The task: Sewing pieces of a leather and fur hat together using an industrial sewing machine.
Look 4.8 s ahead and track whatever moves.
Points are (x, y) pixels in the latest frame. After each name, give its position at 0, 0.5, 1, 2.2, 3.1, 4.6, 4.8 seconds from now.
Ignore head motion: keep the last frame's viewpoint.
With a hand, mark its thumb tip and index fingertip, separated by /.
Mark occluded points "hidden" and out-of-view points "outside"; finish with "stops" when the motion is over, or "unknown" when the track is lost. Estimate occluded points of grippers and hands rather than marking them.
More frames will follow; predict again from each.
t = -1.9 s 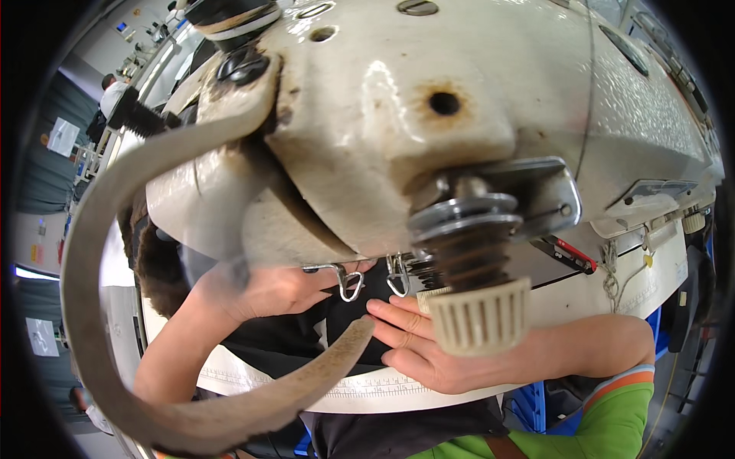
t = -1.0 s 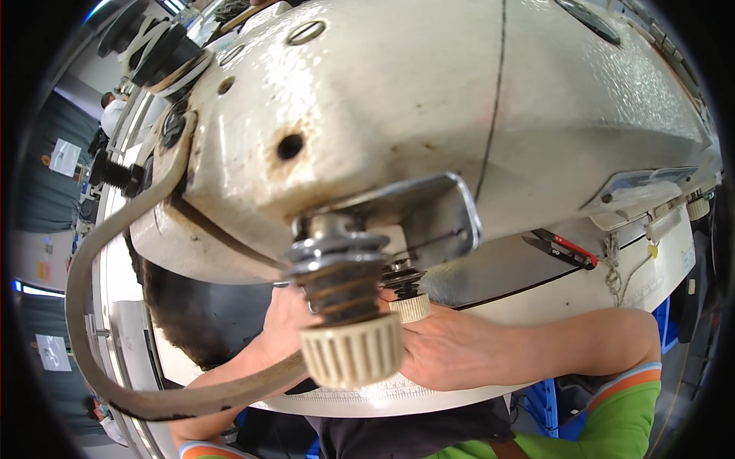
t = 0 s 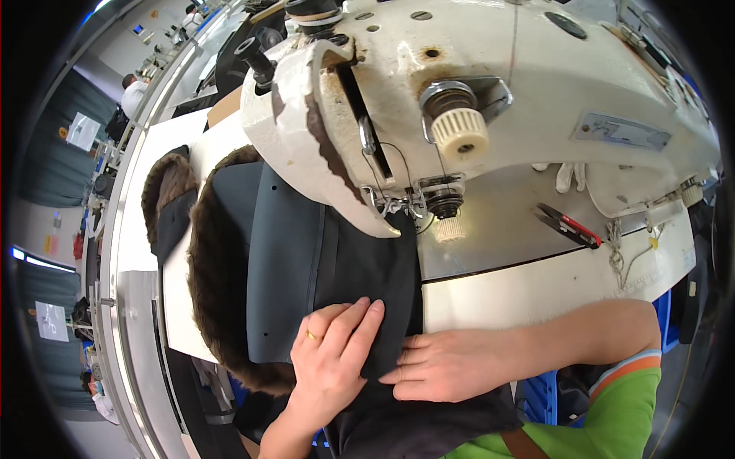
dark leather hat body with brown fur trim: (301, 270) (300, 284) (306, 259) (215, 266) (228, 267) (348, 264) (351, 271)
left hand: (364, 347)/(379, 306) (368, 342)/(393, 286) (368, 356)/(402, 295) (356, 318)/(395, 257) (367, 278)/(396, 237) (332, 272)/(371, 232) (334, 280)/(370, 241)
right hand: (418, 394)/(403, 387) (422, 388)/(418, 367) (425, 395)/(408, 374) (422, 357)/(402, 335) (417, 322)/(409, 304) (371, 324)/(379, 309) (371, 334)/(382, 315)

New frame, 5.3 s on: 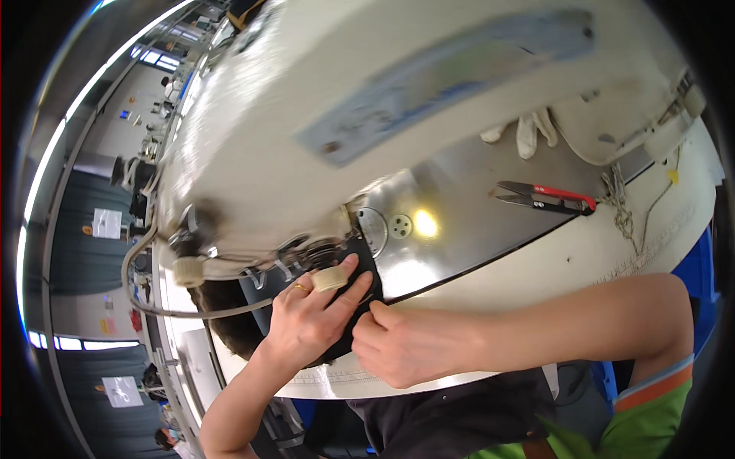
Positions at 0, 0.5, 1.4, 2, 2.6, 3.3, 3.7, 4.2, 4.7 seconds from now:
dark leather hat body with brown fur trim: (264, 301) (277, 293) (278, 302) (277, 306) (335, 303) (325, 322) (380, 294) (245, 283) (264, 295)
left hand: (350, 301)/(367, 276) (360, 307)/(377, 278) (369, 295)/(386, 268) (368, 284)/(376, 262) (333, 311)/(323, 272) (340, 280)/(345, 255) (363, 284)/(377, 262) (359, 291)/(381, 262) (355, 284)/(359, 269)
right hand: (391, 349)/(390, 335) (411, 354)/(403, 336) (412, 345)/(403, 326) (410, 328)/(402, 313) (397, 317)/(391, 309) (409, 321)/(402, 310) (419, 323)/(416, 313) (418, 323)/(420, 316) (408, 321)/(410, 314)

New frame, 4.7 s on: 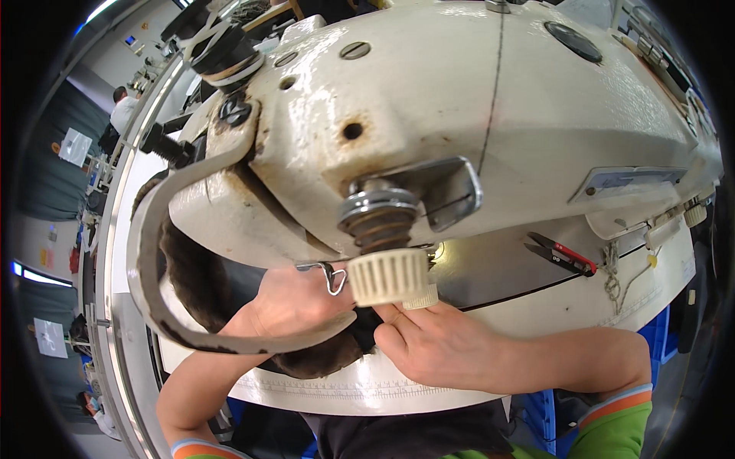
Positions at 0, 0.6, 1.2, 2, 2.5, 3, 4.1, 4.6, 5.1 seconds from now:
dark leather hat body with brown fur trim: (241, 285) (245, 289) (246, 293) (257, 249) (252, 247) (281, 319) (258, 335) (255, 328) (282, 337)
left hand: (346, 294)/(356, 279) (345, 295)/(368, 267) (359, 290)/(376, 271) (375, 301)/(378, 261) (281, 319)/(280, 279) (348, 387)/(348, 382) (343, 344)/(352, 321) (337, 331)/(354, 295) (387, 326)/(393, 305)
right hand: (400, 342)/(408, 336) (391, 347)/(395, 327) (393, 346)/(400, 331) (401, 349)/(385, 331) (312, 384)/(301, 368) (367, 429)/(359, 420) (399, 399)/(376, 369) (391, 390)/(371, 363) (424, 395)/(401, 370)

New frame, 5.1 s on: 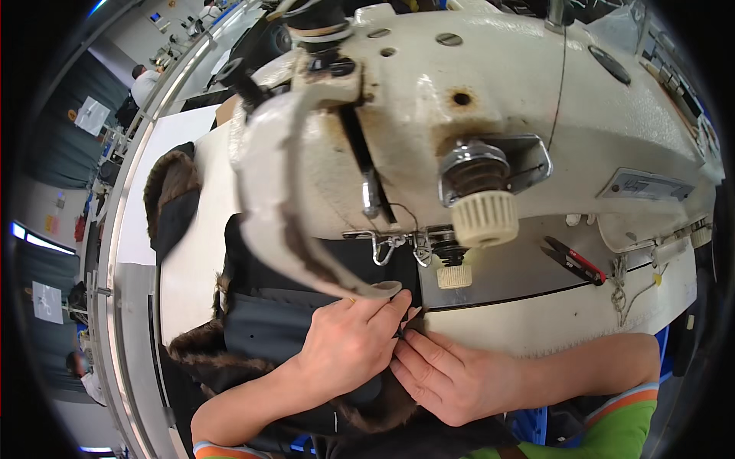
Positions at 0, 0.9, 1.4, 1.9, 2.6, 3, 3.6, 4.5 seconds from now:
dark leather hat body with brown fur trim: (293, 319) (279, 305) (275, 293) (276, 313) (250, 323) (281, 306) (294, 306) (244, 313)
left hand: (399, 317)/(409, 295) (391, 299)/(407, 273) (387, 285)/(403, 267) (381, 295)/(376, 270) (364, 299)/(372, 278) (383, 305)/(380, 284) (390, 303)/(404, 273) (369, 292)/(372, 273)
right hand: (429, 390)/(409, 362) (424, 366)/(407, 335) (411, 384)/(401, 358) (406, 381)/(395, 360) (428, 321)/(411, 293) (438, 331)/(422, 303) (440, 330)/(433, 303) (429, 334)/(424, 313)

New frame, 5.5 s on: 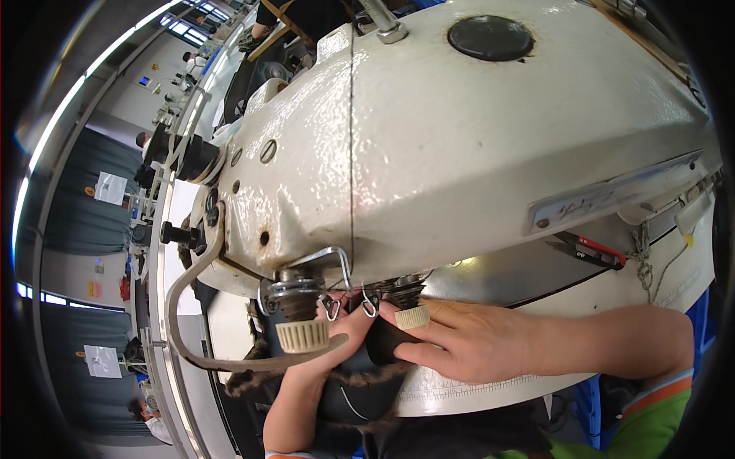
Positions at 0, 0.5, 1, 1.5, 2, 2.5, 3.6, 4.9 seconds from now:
dark leather hat body with brown fur trim: (281, 350) (294, 335) (299, 338) (313, 331) (329, 318) (361, 321) (356, 308) (276, 327)
left hand: (374, 301)/(373, 282) (384, 313)/(386, 294) (394, 314)/(392, 289) (411, 307)/(417, 288) (420, 345)/(420, 318) (401, 224)/(391, 209) (404, 211)/(398, 204) (421, 351)/(407, 292)
right hand: (428, 362)/(415, 342) (448, 352)/(445, 332) (448, 353)/(443, 338) (450, 336)/(438, 320) (458, 310)/(431, 291) (465, 297)/(444, 290) (456, 300)/(448, 274) (460, 293)/(443, 271)

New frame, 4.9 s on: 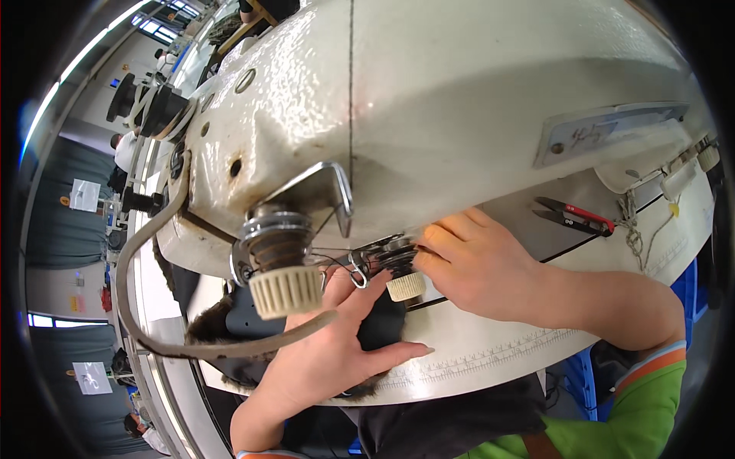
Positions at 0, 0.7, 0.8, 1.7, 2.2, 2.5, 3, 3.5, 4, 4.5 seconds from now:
dark leather hat body with brown fur trim: (253, 321) (282, 304) (280, 302) (292, 308) (299, 298) (289, 296) (298, 289) (306, 315) (308, 319) (305, 325)
left hand: (408, 336)/(387, 273) (370, 291)/(367, 256) (368, 296)/(374, 254) (382, 308)/(390, 260) (387, 295)/(391, 254) (379, 291)/(399, 253) (387, 274)/(388, 245) (337, 367)/(326, 368) (337, 364)/(327, 364) (331, 372)/(319, 380)
right hand: (443, 272)/(423, 250) (435, 277)/(421, 258) (436, 282)/(425, 264) (445, 320)/(423, 301) (447, 306)/(427, 286) (444, 309)/(435, 295) (442, 291)/(421, 273) (439, 343)/(417, 330) (398, 265)/(412, 260) (400, 262)/(404, 252)

